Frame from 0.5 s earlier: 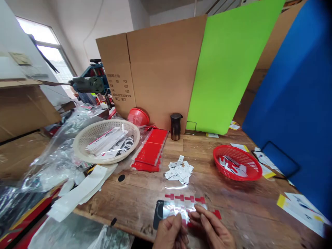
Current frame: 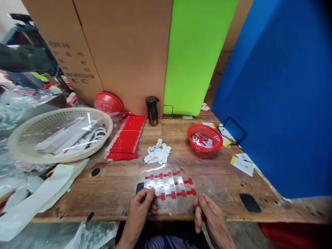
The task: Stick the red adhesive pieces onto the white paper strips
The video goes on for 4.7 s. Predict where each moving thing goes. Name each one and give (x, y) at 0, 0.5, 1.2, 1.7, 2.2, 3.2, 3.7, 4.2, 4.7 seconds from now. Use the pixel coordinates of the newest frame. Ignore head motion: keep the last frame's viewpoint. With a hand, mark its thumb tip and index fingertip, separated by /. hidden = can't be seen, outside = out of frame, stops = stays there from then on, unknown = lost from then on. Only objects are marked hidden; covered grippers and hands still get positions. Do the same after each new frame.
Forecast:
clear backing sheet with red adhesive pieces: (169, 190) (172, 189) (173, 191) (176, 196) (178, 198) (172, 188) stops
pile of white paper strips: (158, 153) (158, 153) (158, 153) (158, 153) (158, 153) (158, 153) (155, 156) (165, 153) (164, 155)
left hand: (155, 189)/(155, 202) (153, 190)/(153, 200) (151, 189)/(151, 198) (152, 193)/(151, 200) (155, 195)/(153, 201) (173, 206)/(177, 189) (172, 207)/(176, 190) (170, 207)/(174, 190) (169, 202)/(172, 188)
right hand: (199, 194)/(194, 206) (208, 206)/(200, 196) outside unknown

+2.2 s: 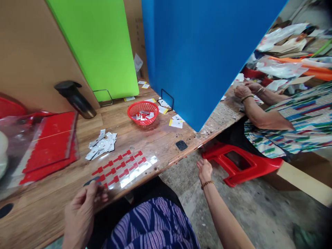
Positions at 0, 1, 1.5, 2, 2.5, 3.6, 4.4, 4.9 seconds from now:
clear backing sheet with red adhesive pieces: (122, 172) (115, 166) stops
pile of white paper strips: (103, 145) (103, 145) (99, 149) (111, 141) (107, 143) (116, 139) stops
white paper strip: hidden hidden hidden hidden hidden (116, 172) (121, 178) (127, 160)
left hand: (96, 182)/(101, 188) (128, 180)/(127, 165) (128, 181)/(127, 166) (125, 182)/(125, 167) (121, 179)/(121, 167) (112, 170)/(108, 170) (122, 173)/(121, 177) (131, 157)/(128, 158)
right hand: (202, 154)/(202, 152) (125, 145)/(123, 146) (91, 145)/(86, 138) (106, 145)/(103, 142) (102, 142)/(104, 144) (126, 176)/(126, 163) (130, 181)/(129, 170) (145, 158)/(143, 159)

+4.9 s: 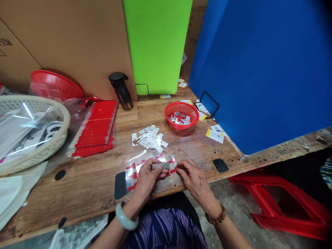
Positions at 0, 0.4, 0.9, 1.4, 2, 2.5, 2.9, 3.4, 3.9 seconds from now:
white paper strip: (160, 166) (161, 163) (161, 163) (162, 162) (152, 177) stops
red adhesive piece: (174, 169) (174, 170) (174, 170) (178, 176) (159, 177) stops
left hand: (166, 165)/(161, 163) (167, 163)/(162, 159) (166, 163)/(161, 159) (165, 162)/(161, 160) (154, 176)/(154, 172) (157, 176)/(156, 172) stops
right hand: (179, 169)/(176, 169) (179, 169)/(177, 169) (179, 169)/(177, 171) (183, 175)/(184, 177) (164, 174)/(165, 178) stops

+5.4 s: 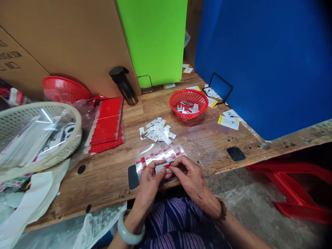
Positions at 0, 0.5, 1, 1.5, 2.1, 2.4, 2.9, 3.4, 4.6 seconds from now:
white paper strip: (163, 168) (162, 168) (162, 169) (161, 169) (162, 170) (166, 162) hidden hidden hidden
left hand: (170, 167)/(165, 161) (169, 169)/(165, 163) (169, 168)/(164, 163) (168, 169)/(163, 163) (168, 169)/(164, 164) (164, 164)/(162, 158) (157, 162)/(156, 158) (156, 159)/(157, 155) (168, 166)/(166, 169)
right hand: (173, 167)/(173, 171) (174, 166)/(173, 168) (174, 166)/(173, 169) (172, 165)/(171, 166) (168, 162)/(170, 169) (173, 156)/(178, 161) (167, 141)/(169, 141) (167, 147)/(165, 151) (189, 151)/(186, 145)

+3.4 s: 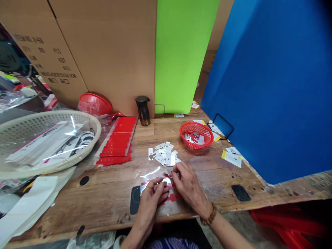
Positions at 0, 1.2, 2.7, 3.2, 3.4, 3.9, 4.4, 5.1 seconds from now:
white paper strip: hidden (175, 189) (171, 177) (171, 184) (170, 191) stops
red adhesive piece: hidden (186, 181) (185, 182) (182, 189) (175, 190) (174, 192) stops
left hand: (165, 182)/(164, 179) (177, 192)/(173, 196) (172, 178)/(170, 175) (170, 188)/(170, 180) (170, 192)/(170, 186) (170, 192)/(170, 186) (172, 193)/(171, 187) (176, 194)/(170, 187)
right hand: (175, 173)/(173, 176) (196, 180)/(193, 174) (191, 185)/(191, 190) (186, 187)/(188, 188) (181, 189)/(182, 190) (179, 190)/(178, 192) stops

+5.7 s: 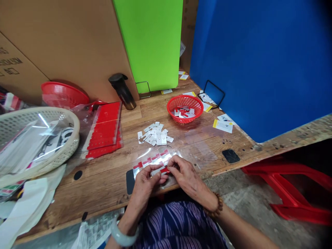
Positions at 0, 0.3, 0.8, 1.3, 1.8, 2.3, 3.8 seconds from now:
left hand: (164, 171)/(161, 167) (165, 173)/(160, 168) (165, 173)/(161, 168) (166, 173)/(163, 167) (163, 173)/(162, 168) (149, 172)/(149, 163) (153, 185)/(156, 188)
right hand: (171, 166)/(171, 170) (171, 167)/(170, 169) (169, 167)/(169, 169) (167, 165)/(167, 170) (165, 176)/(169, 172) (160, 139)/(158, 138) (156, 174)/(151, 170)

